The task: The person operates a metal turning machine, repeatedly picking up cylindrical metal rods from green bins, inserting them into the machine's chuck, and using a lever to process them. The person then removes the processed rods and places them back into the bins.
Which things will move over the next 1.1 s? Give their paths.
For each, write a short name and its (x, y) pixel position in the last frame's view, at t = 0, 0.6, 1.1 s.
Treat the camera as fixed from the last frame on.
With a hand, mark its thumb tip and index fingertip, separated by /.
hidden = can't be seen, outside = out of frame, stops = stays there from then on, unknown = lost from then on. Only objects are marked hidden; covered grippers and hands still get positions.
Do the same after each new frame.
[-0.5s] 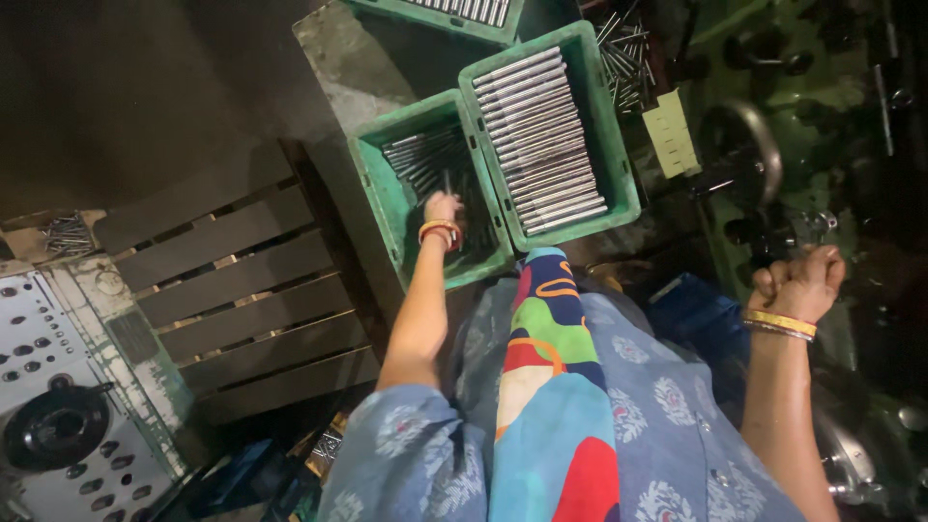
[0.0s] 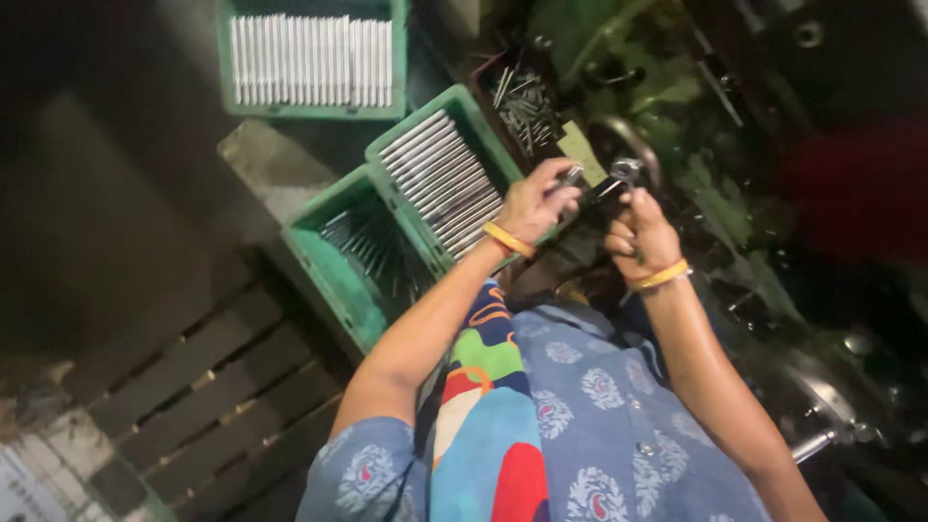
cylindrical metal rod: (566, 181) (606, 223) (624, 191)
small metal wrench tool: (628, 183) (653, 192) (615, 231)
left hand: (568, 193)/(568, 166) (643, 195)/(642, 170) (688, 231)/(661, 226)
right hand: (642, 193)/(631, 202) (673, 194)/(671, 195) (637, 222)/(616, 228)

